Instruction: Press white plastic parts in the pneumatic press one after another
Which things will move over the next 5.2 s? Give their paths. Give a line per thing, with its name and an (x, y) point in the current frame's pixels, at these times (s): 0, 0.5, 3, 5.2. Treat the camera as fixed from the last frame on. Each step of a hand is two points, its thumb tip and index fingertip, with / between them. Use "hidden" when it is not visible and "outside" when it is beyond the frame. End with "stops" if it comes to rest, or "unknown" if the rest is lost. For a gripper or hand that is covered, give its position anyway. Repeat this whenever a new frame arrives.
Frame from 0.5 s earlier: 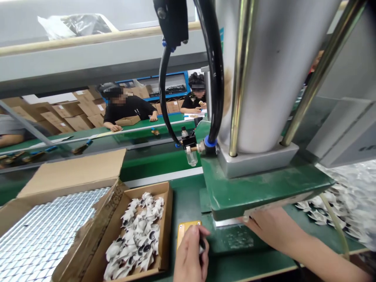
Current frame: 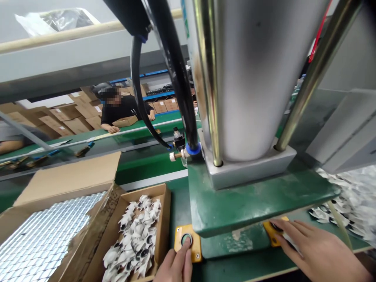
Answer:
white plastic part: (277, 227) (285, 226) hidden hidden
right hand: (280, 239)/(272, 222) (268, 222)/(268, 230) (288, 184)/(278, 176) (229, 207)/(223, 205)

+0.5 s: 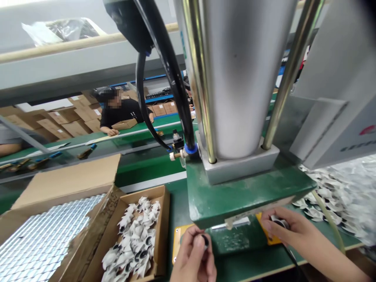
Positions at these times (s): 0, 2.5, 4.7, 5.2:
left hand: (201, 236)/(205, 232) (222, 212)/(216, 226) unknown
right hand: (263, 219)/(264, 227) (282, 183)/(273, 176) (225, 206)/(220, 203) (276, 176)/(264, 172)

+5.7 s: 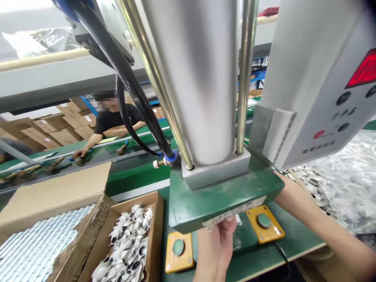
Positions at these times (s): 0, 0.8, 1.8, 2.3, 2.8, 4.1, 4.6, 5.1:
short stack of metal rings: hidden hidden hidden hidden hidden (190, 230) (190, 230) (191, 241)
left hand: (226, 205)/(218, 203) (180, 212)/(188, 209) unknown

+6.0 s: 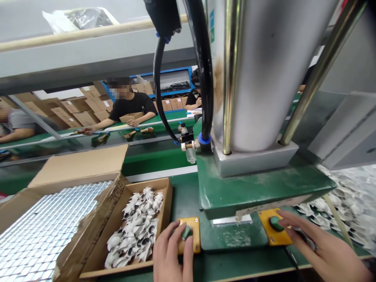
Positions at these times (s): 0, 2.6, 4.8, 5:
left hand: (187, 241)/(184, 227) outside unknown
right hand: (289, 231)/(280, 215) (146, 233)/(150, 216) unknown

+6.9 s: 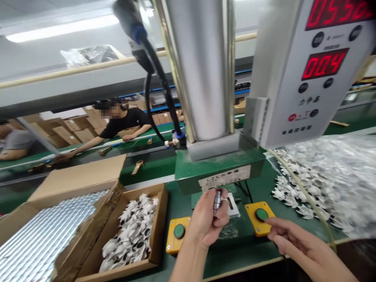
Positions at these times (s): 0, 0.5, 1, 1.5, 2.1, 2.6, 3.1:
stack of metal rings: (217, 201) (203, 228) (222, 251) hidden hidden (193, 256) (199, 258)
white plastic part: hidden hidden (225, 226) (249, 219) (264, 220) (239, 198) (221, 200)
left hand: (216, 187)/(223, 196) (201, 206)/(210, 211) (215, 223)/(229, 225) (198, 238)/(200, 225) (177, 243)/(180, 233) (190, 227)/(199, 220) (196, 232)/(205, 236)
right hand: (279, 238)/(268, 222) (278, 194)/(268, 189) (231, 230)/(224, 218) (255, 229)/(255, 226) (265, 229)/(263, 217) (243, 203)/(244, 205) (219, 204)/(218, 204)

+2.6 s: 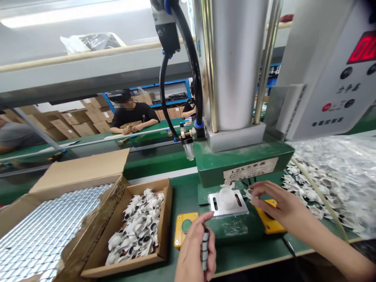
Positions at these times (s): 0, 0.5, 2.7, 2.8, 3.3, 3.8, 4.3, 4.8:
stack of metal rings: (205, 250) (210, 252) hidden hidden (209, 246) outside (211, 236) (226, 191)
white plastic part: (249, 193) (230, 195) (274, 220) (276, 213) (237, 186) (160, 208) hidden hidden
left hand: (202, 221)/(208, 215) (208, 226)/(215, 230) (187, 229)/(189, 222) (182, 223)/(187, 217) (204, 224)/(209, 224) (204, 249)/(220, 263) (206, 216)/(217, 219) (224, 182)/(226, 181)
right hand: (254, 198)/(254, 201) (229, 199)/(228, 199) (272, 224)/(268, 212) (276, 213)/(270, 207) (227, 188)/(233, 197) (157, 214)/(160, 196) (304, 202)/(297, 200) (284, 178)/(286, 179)

